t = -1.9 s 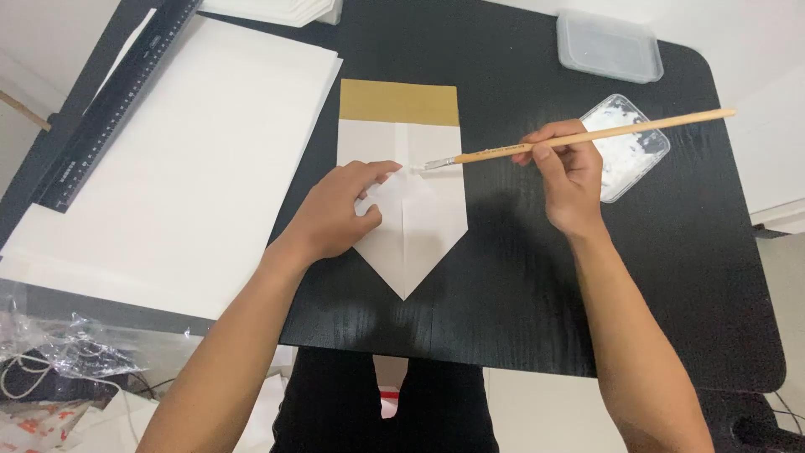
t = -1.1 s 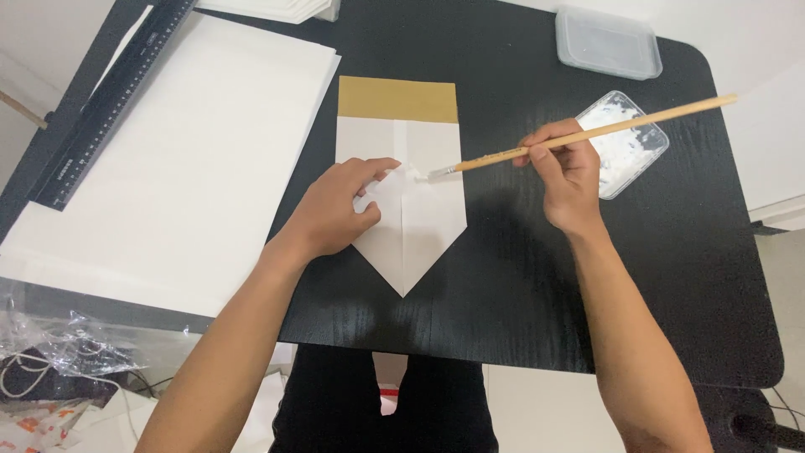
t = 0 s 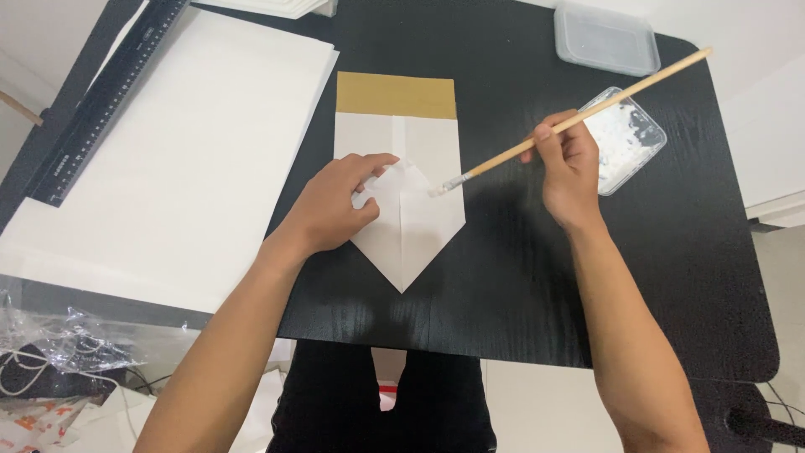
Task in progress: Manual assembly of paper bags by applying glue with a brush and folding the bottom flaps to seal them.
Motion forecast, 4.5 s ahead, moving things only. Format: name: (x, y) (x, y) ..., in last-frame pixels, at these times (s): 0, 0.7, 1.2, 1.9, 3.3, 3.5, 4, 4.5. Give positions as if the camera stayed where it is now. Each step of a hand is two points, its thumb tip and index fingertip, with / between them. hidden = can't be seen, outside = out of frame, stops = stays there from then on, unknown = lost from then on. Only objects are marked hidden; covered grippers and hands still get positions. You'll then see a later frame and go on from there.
long wooden glue brush: (572, 121) (568, 129) (568, 136) (619, 204) (601, 213) stops
left hand: (369, 203)/(394, 160) (367, 206)/(391, 163) (368, 208)/(391, 164) (376, 206)/(385, 173) (376, 210)/(386, 201) (373, 211)/(386, 208) (379, 215)/(391, 219) (391, 228)/(398, 234)
right hand: (539, 120)/(531, 131) (542, 123)/(530, 135) (533, 132)/(526, 145) (622, 188)/(610, 175) (440, 216)/(428, 199) (439, 219)/(429, 206) (436, 225)/(425, 219) (438, 239)/(419, 235)

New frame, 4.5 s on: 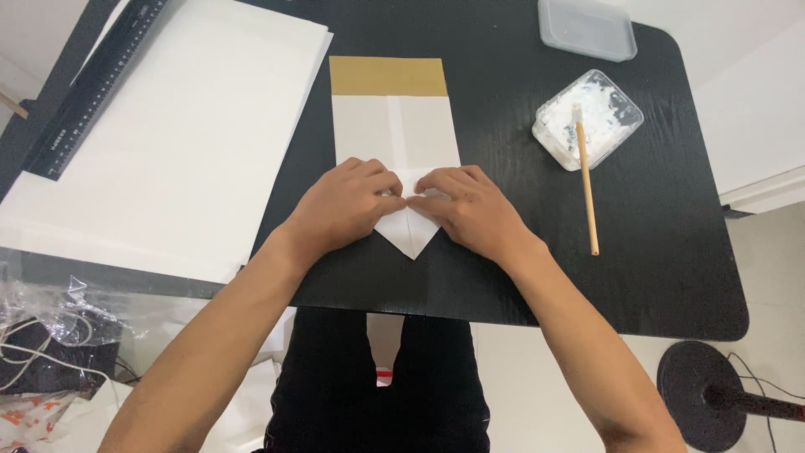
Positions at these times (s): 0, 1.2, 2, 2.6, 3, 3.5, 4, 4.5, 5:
white paper bag with brown band: (398, 151) (398, 153) (397, 156) (398, 156) (398, 155) (398, 173) (399, 197) (403, 223) (403, 238)
left hand: (390, 199)/(396, 206) (395, 198)/(394, 204) (368, 236)/(377, 232) (376, 249)/(384, 246) (387, 265)/(393, 262) (392, 286)/(404, 283) (406, 285)/(413, 261) (397, 330)/(404, 311) (383, 322)/(382, 317)
right hand: (435, 210)/(417, 206) (437, 204)/(420, 202) (450, 241)/(434, 227) (446, 258)/(430, 247) (446, 259)/(432, 244) (432, 295)/(422, 271) (418, 326)/(424, 298) (423, 328)/(426, 324) (429, 326)/(426, 325)

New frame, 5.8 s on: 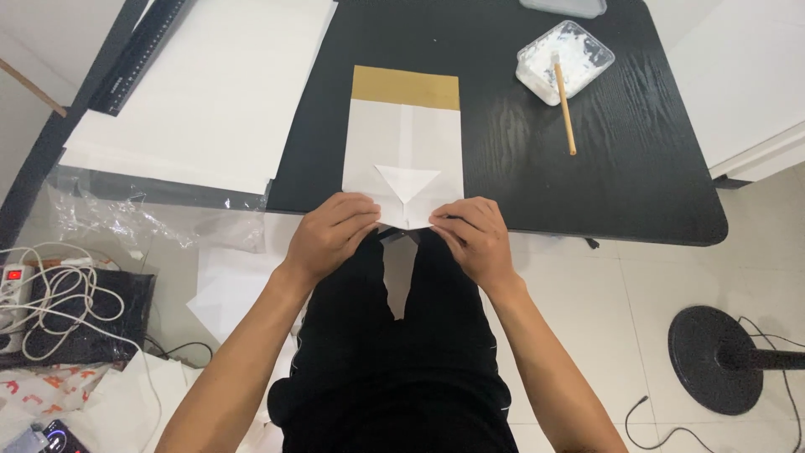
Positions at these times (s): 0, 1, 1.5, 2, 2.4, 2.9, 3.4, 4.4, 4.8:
white paper bag with brown band: (405, 151) (402, 141) (402, 135) (402, 127) (399, 136) (399, 134) (398, 135) (402, 112) (407, 83)
left hand: (380, 219)/(380, 217) (420, 218)/(422, 220) (408, 214)/(401, 231) (392, 224)/(387, 201) (388, 205)/(385, 209) (409, 215)/(402, 216) (383, 204)/(388, 197) (391, 182)/(380, 185) (397, 142)/(389, 148)
right hand: (431, 223)/(431, 222) (427, 223)/(425, 212) (426, 217)/(426, 211) (426, 221)/(433, 196) (430, 214)/(438, 216) (431, 215)/(437, 218) (433, 217)/(434, 213) (436, 179)/(434, 175) (437, 141)/(436, 141)

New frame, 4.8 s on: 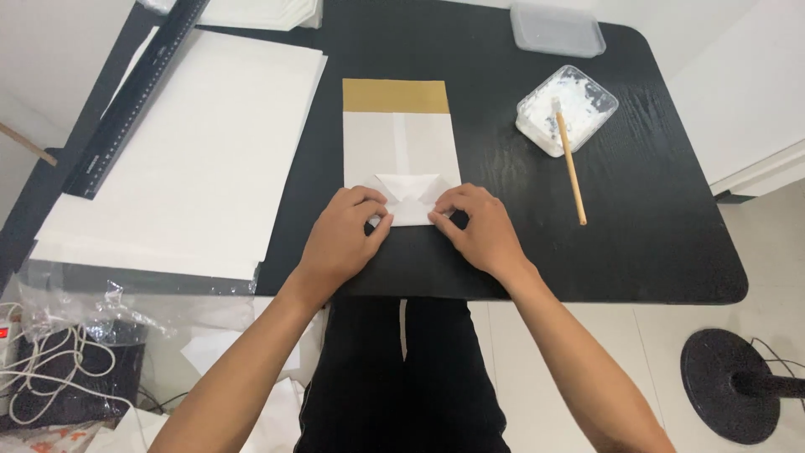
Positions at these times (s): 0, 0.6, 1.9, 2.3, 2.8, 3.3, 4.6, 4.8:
white paper bag with brown band: (401, 155) (400, 132) (392, 121) (396, 122) stops
long wooden glue brush: (570, 161) (570, 161) (570, 161) (611, 140) (659, 138) (601, 179) (683, 181) (681, 173)
left hand: (393, 216)/(384, 221) (396, 186)/(401, 180) (389, 191)/(387, 194) (391, 196)/(390, 197) (392, 192)/(390, 195) (396, 196)/(395, 196) (425, 203)/(427, 200) (430, 214)/(423, 209)
right hand: (436, 214)/(434, 213) (437, 187)/(436, 179) (607, 181)/(599, 142) (593, 131)/(591, 124) (673, 128)/(661, 135) (605, 171)/(596, 174) (676, 167)/(674, 171) (674, 159)/(672, 162)

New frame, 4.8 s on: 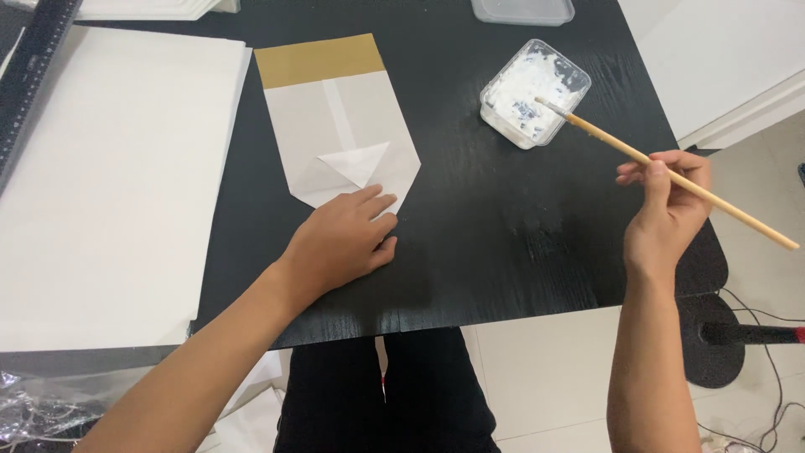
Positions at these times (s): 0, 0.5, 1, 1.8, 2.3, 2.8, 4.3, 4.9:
long wooden glue brush: (667, 172) (648, 136) (643, 126) (655, 125) (659, 74) (648, 24) (662, 33) (646, 28)
left hand: (390, 236)/(382, 231) (396, 240)/(380, 238) (398, 241)/(382, 240) (404, 245)/(384, 244) (396, 250)/(399, 228) (367, 255)/(385, 206) (355, 239)/(364, 211) (356, 237)/(363, 212)
right hand: (659, 158)/(656, 160) (632, 119)/(630, 126) (626, 109)/(623, 126) (639, 106)/(633, 116) (609, 72)/(608, 77) (594, 36)/(585, 53) (575, 57)/(563, 77) (557, 59)/(556, 72)

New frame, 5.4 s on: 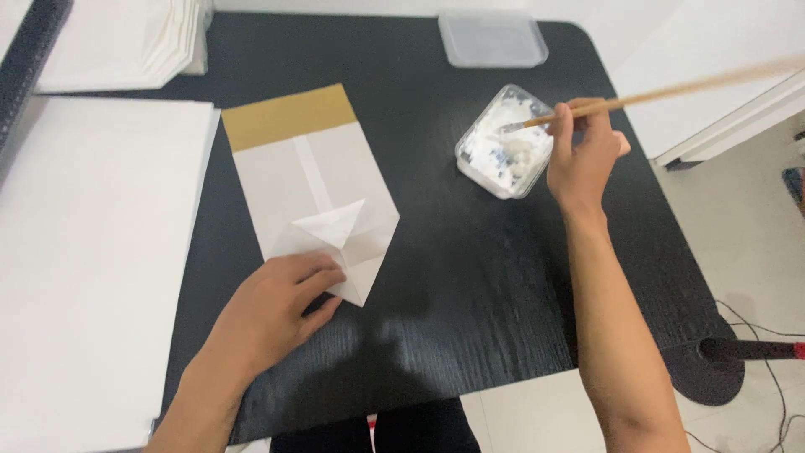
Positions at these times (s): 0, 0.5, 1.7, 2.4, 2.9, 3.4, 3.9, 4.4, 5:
long wooden glue brush: (654, 94) (626, 118) (619, 120) (629, 122) (639, 127) (627, 131) (626, 130) (623, 126) (619, 122)
right hand: (563, 104)/(559, 114) (549, 119)/(549, 124) (552, 116)/(545, 118) (567, 119)/(553, 121) (575, 120)/(568, 119) (565, 122)/(560, 127) (565, 122)/(559, 124) (565, 121)/(557, 128) (596, 111)/(579, 131)

